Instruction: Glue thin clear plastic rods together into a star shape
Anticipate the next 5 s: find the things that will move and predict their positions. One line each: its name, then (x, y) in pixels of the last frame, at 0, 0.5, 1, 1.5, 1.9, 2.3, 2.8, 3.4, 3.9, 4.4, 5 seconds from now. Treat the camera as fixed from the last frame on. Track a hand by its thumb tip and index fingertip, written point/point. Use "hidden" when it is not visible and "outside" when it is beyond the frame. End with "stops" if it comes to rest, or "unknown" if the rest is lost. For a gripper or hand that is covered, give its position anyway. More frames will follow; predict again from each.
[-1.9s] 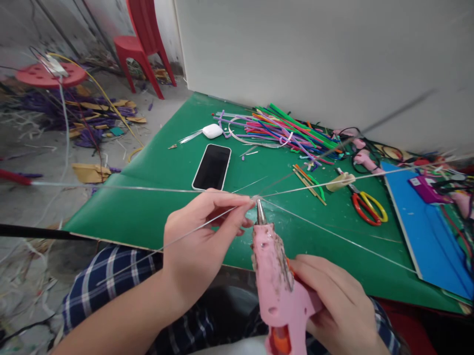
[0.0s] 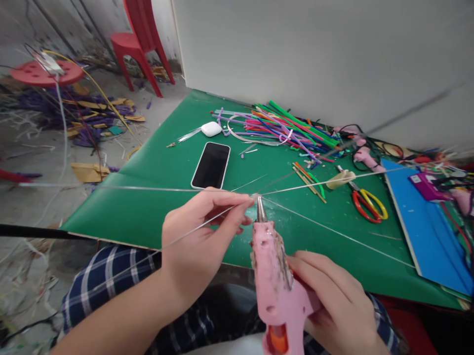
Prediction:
pink hot glue gun: (278, 288) (276, 287) (276, 288) (276, 291) (278, 287) (281, 292) (283, 288) (286, 289) (289, 291) stops
right hand: (287, 299)/(287, 263) (288, 298)/(285, 263) (287, 304)/(286, 265) (286, 300)/(283, 265) (283, 294)/(283, 262) (288, 301)/(286, 270) (287, 296)/(285, 264) (292, 304)/(287, 270) (290, 303)/(288, 272) (295, 312)/(291, 276) (295, 312)/(292, 278)

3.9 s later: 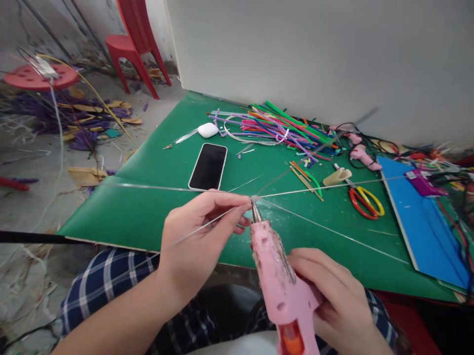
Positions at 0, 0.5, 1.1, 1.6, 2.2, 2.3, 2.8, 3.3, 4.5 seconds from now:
right hand: (284, 300)/(283, 269) (289, 308)/(286, 273) (288, 308)/(287, 276) (288, 306)/(286, 275) (286, 307)/(286, 273) (288, 310)/(288, 275) (291, 309)/(290, 276) (288, 314)/(286, 274) (290, 309)/(289, 272)

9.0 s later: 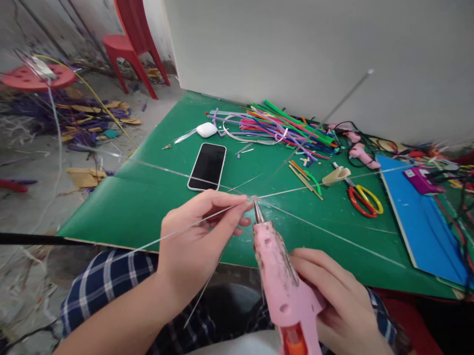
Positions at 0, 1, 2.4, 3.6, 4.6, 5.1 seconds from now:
pink hot glue gun: (286, 290) (307, 243) (312, 214) stops
star of thin clear plastic rods: (253, 199) (251, 193) (267, 203) (272, 207) (273, 209) (277, 214)
left hand: (245, 205)/(248, 202) (247, 194)/(243, 195) (263, 205)/(263, 195) (269, 210)/(271, 208) (266, 216)/(273, 204) (271, 222)/(279, 210)
right hand: (290, 301)/(286, 267) (311, 251)/(307, 237) (269, 230)/(274, 253) (279, 227)/(287, 253) (274, 223)/(276, 210) (276, 220)/(277, 214)

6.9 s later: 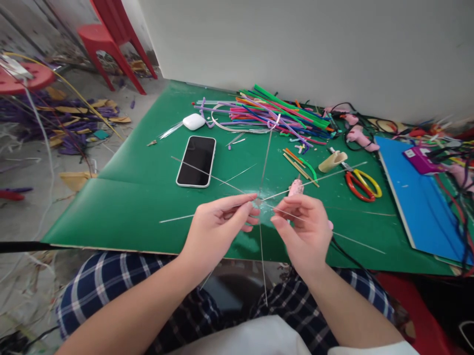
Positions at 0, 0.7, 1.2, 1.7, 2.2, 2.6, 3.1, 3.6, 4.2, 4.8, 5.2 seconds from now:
star of thin clear plastic rods: (259, 200) (263, 202) (272, 198) (305, 171) (307, 151) (306, 166) (288, 172) (249, 193) (242, 198) (242, 200) (234, 199)
left hand: (256, 204)/(259, 196) (262, 208)/(262, 200) (283, 245)/(278, 214) (265, 227)/(267, 207) (238, 199)/(241, 186) (228, 192)/(230, 183) (188, 172)/(194, 166) (232, 225)/(244, 204) (231, 208)/(243, 192) (240, 207)/(242, 190) (232, 201)/(236, 192)
right hand: (270, 216)/(284, 199) (288, 209)/(283, 207) (311, 208)/(303, 206) (349, 169)/(336, 171) (326, 112)/(318, 139) (296, 151)/(303, 161) (295, 149)/(299, 162) (272, 161)/(275, 175) (254, 174)/(259, 186) (251, 171)/(256, 184) (240, 191)/(242, 196)

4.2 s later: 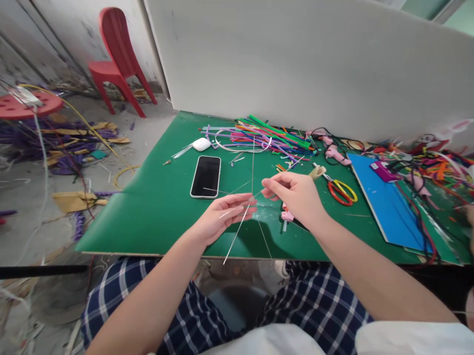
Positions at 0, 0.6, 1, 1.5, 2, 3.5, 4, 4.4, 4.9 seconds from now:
star of thin clear plastic rods: (253, 198) (253, 199) (246, 201) (246, 209) (242, 209) (249, 219) stops
left hand: (245, 206)/(251, 196) (251, 205)/(250, 194) (244, 202)/(245, 197) (246, 205)/(246, 195) (248, 206)/(244, 194) (257, 216)/(253, 208) (257, 218)/(254, 206) (258, 219)/(256, 206) (258, 218)/(251, 207)
right hand: (262, 180)/(264, 189) (260, 178)/(262, 188) (251, 194)/(252, 198) (244, 218)/(241, 216) (265, 221)/(260, 212) (264, 217)/(261, 215) (263, 219)/(259, 216) (262, 220)/(258, 220) (259, 223)/(254, 220)

